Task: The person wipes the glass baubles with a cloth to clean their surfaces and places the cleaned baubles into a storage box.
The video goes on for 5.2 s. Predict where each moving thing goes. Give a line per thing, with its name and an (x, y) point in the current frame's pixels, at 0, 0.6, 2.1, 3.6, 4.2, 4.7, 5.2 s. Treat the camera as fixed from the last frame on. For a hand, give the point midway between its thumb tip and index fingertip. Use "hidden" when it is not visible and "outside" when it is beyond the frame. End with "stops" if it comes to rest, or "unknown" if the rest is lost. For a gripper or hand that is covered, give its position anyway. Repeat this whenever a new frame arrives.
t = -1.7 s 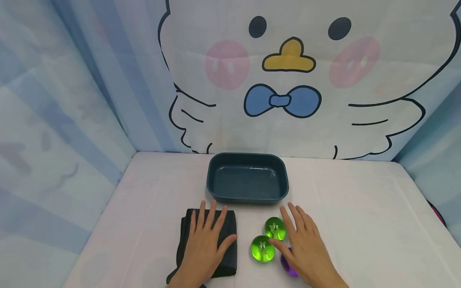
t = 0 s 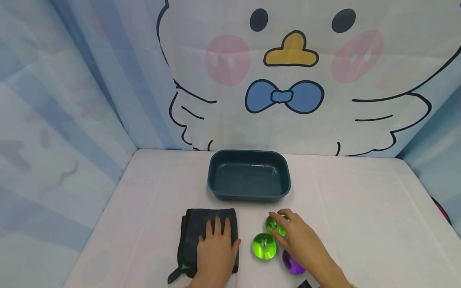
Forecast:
dark gray cloth: (207, 242) (207, 241) (206, 237) (229, 231) (236, 229) stops
green glass bauble: (277, 226) (276, 225) (277, 216) (247, 222) (249, 218) stops
left hand: (236, 230) (231, 232) (218, 223) (226, 219) (232, 217) (239, 219) (245, 216)
right hand: (270, 222) (269, 221) (272, 215) (245, 221) (249, 217) (248, 215) (250, 213)

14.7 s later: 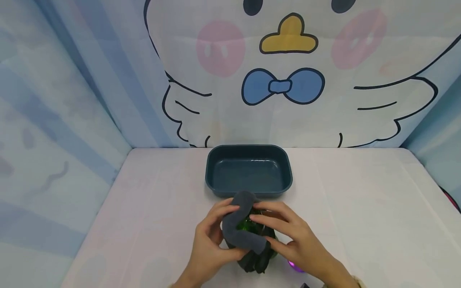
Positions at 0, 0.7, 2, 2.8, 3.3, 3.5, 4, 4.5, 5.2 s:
right hand: (258, 226) (259, 218) (260, 216) (261, 217) (260, 220) (261, 220) (259, 219) (260, 214) (262, 219)

